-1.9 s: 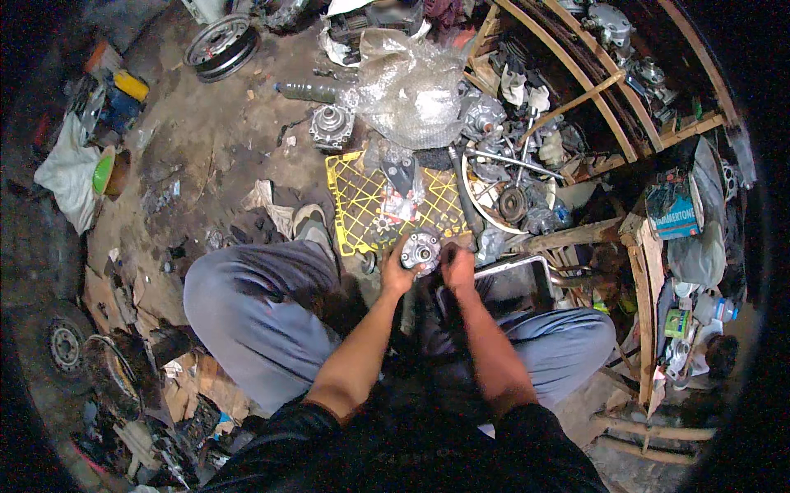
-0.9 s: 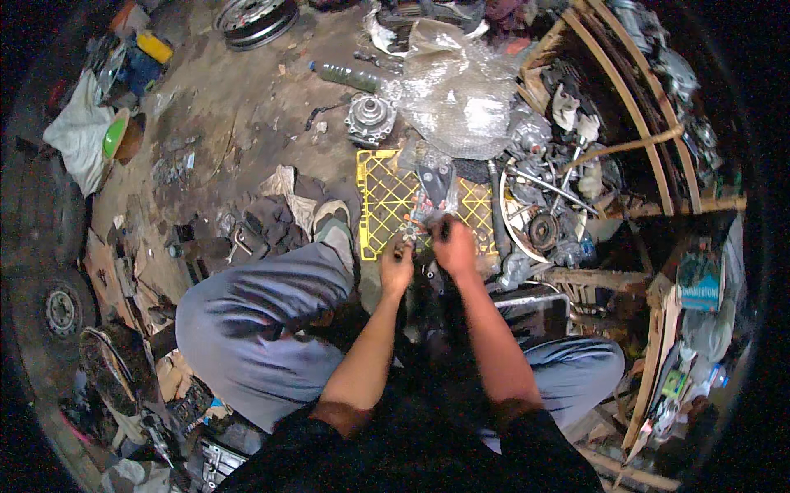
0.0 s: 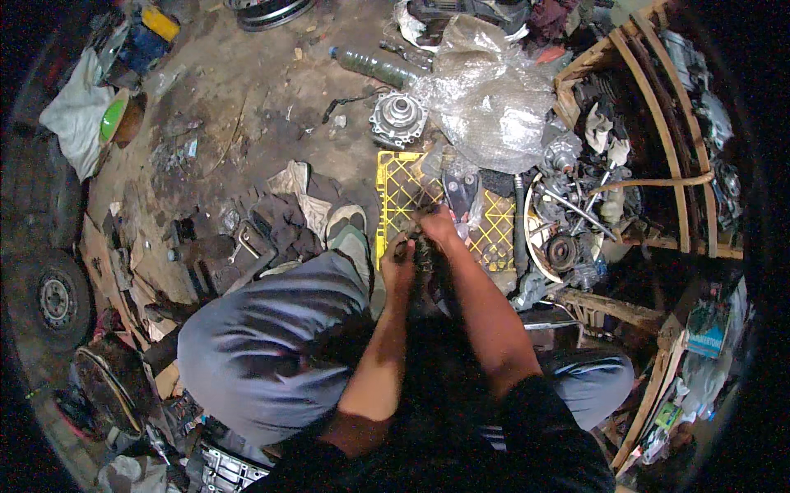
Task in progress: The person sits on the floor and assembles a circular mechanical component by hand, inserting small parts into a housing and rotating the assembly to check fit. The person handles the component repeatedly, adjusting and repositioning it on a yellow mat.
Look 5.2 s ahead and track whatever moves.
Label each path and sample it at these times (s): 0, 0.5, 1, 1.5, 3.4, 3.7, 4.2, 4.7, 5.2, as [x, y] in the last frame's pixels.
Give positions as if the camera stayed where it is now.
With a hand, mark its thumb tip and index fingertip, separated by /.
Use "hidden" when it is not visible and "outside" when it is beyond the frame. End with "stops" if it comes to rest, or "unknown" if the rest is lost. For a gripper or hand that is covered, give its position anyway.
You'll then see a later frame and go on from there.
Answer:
dark-handled hand tool: hidden [544, 247] [529, 293] [518, 288] hidden hidden hidden hidden hidden
left hand: [414, 241]/[406, 234] [471, 251]/[471, 246] [479, 268]/[479, 260] [472, 266]/[472, 259] [465, 269]/[464, 259] [468, 270]/[465, 260] [466, 270]/[464, 258] [462, 272]/[459, 256] [467, 273]/[466, 258]
right hand: [412, 216]/[418, 210] [522, 240]/[521, 237] [521, 294]/[526, 287] [513, 287]/[522, 275] [507, 289]/[507, 285] [509, 292]/[506, 290] [507, 294]/[506, 291] [507, 289]/[505, 288] [508, 286]/[508, 282]

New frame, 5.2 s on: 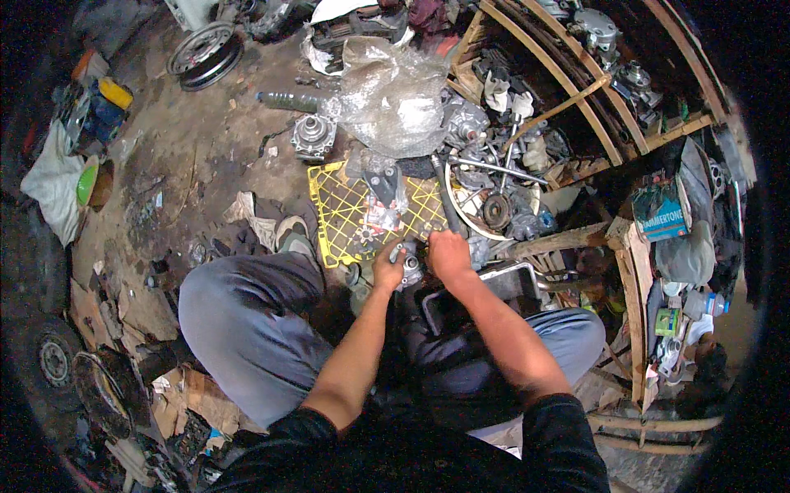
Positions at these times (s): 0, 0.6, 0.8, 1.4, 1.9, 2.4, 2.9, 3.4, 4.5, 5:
round silver housing cover with central hub: [410, 263] [409, 263] [408, 264] [408, 263] [408, 264] [404, 265] [401, 265] [393, 269] hidden hidden
left hand: [404, 251]/[400, 240] [404, 250]/[400, 239] [405, 250]/[400, 238] [404, 250]/[399, 238] [398, 254]/[394, 242] stops
right hand: [435, 246]/[436, 244] [434, 254]/[434, 253] [429, 251]/[432, 250] [433, 261]/[434, 249] [433, 255]/[436, 240] [424, 257]/[422, 236] [418, 251]/[418, 243] [400, 251]/[401, 249] [406, 252]/[409, 256] [402, 256]/[409, 260]

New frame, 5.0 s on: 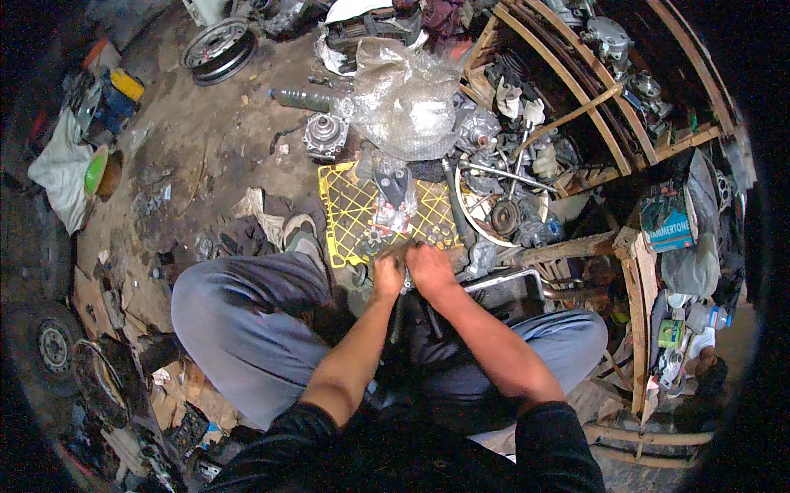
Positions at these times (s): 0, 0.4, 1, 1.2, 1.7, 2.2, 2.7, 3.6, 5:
left hand: [401, 257]/[403, 245] [401, 255]/[400, 246] [404, 260]/[400, 247] [405, 258]/[399, 247] [405, 260]/[399, 250] [409, 258]/[400, 248] [407, 261]/[402, 247] [388, 261]/[390, 251] [390, 268]/[384, 261]
right hand: [410, 258]/[417, 263] [419, 255]/[423, 259] [423, 254]/[427, 256] [414, 249]/[427, 255] [389, 209]/[406, 220] [392, 218]/[416, 228] [415, 248]/[424, 258] [420, 249]/[422, 253] [428, 240]/[430, 245]

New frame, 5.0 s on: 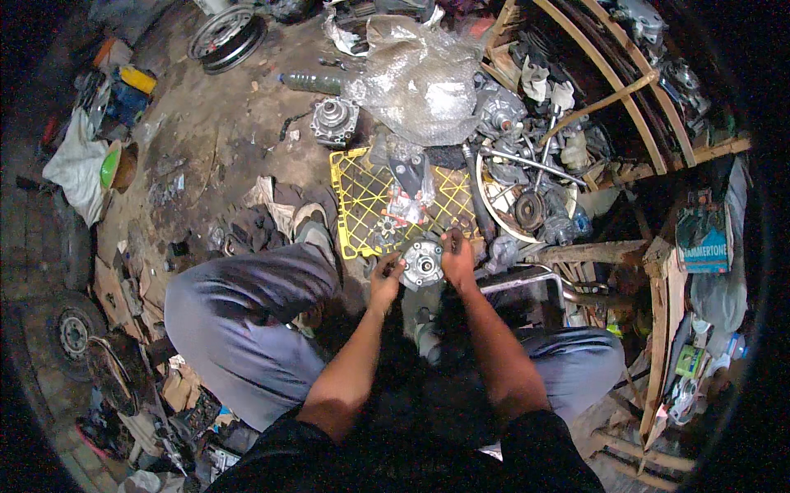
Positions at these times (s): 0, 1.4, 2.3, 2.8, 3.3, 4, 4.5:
left hand: [403, 262]/[398, 254] [408, 259]/[400, 259] [410, 267]/[403, 254] [399, 254]/[398, 253] [411, 261]/[427, 261] [407, 248]/[438, 250] [401, 254]/[429, 272]
right hand: [444, 234]/[447, 238] [445, 226]/[440, 232] [459, 249]/[459, 253] [452, 238]/[455, 235] [424, 288]/[428, 244] [429, 294]/[431, 247] [434, 291]/[438, 243]

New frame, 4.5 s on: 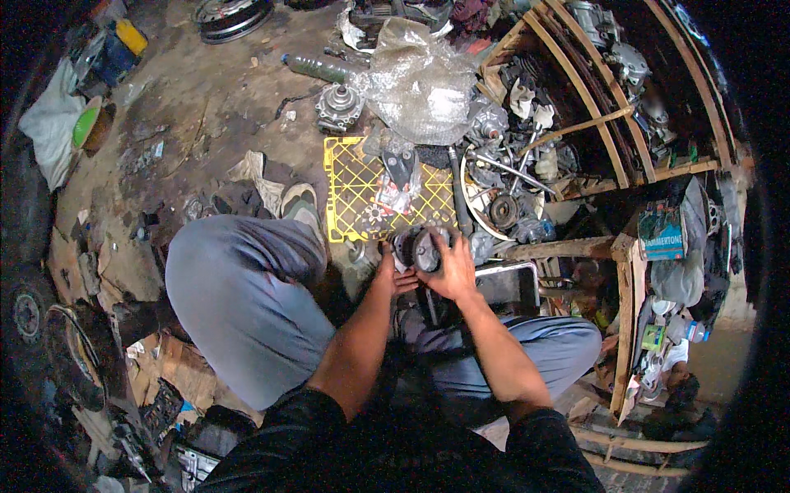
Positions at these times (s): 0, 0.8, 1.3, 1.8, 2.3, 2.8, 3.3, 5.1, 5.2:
round silver housing cover with central hub: [426, 250] [489, 235] [489, 219] [484, 204] [448, 190] [437, 180] [439, 187] [361, 221] [361, 222]
left hand: [385, 243]/[406, 264] [395, 230]/[385, 225] [443, 214]/[442, 217] [468, 216]/[443, 202] [453, 186]/[440, 191] [428, 168]/[427, 177] [435, 179]/[432, 185] [365, 222]/[347, 216] [365, 222]/[346, 216]
right hand: [426, 274]/[435, 228] [481, 234]/[490, 223] [487, 215]/[489, 208] [470, 205]/[498, 184] [455, 205]/[475, 172] [459, 210]/[464, 212] [478, 212]/[480, 205] [428, 258]/[438, 250] [427, 257]/[438, 249]

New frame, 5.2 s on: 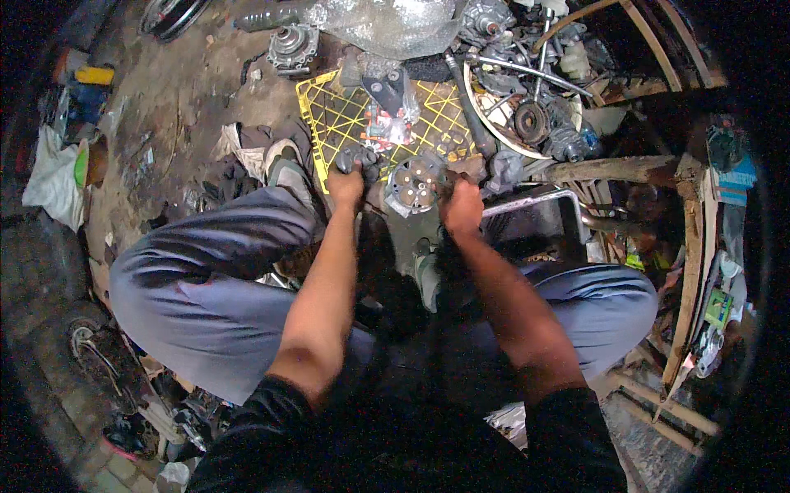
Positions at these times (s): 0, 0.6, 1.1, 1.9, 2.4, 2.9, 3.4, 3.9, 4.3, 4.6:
dark-handled hand tool: hidden hidden hidden hidden hidden hidden hidden [462, 138] [434, 185] [429, 190]
left hand: [359, 162]/[339, 160] [395, 177]/[388, 173] [392, 181]/[390, 170] [392, 176]/[388, 169] [392, 175]/[389, 167] [397, 173]/[392, 165] [398, 169]/[394, 164] [396, 173]/[392, 174] [396, 174]/[391, 178] [396, 174]/[391, 183]
right hand: [439, 190]/[451, 177] [440, 184]/[448, 170] [438, 177]/[446, 169] [437, 200]/[448, 173] [441, 187]/[451, 176] [443, 180]/[452, 169] [442, 183]/[444, 165] [447, 126]/[446, 120] [425, 177]/[427, 170] [426, 191]/[424, 175]

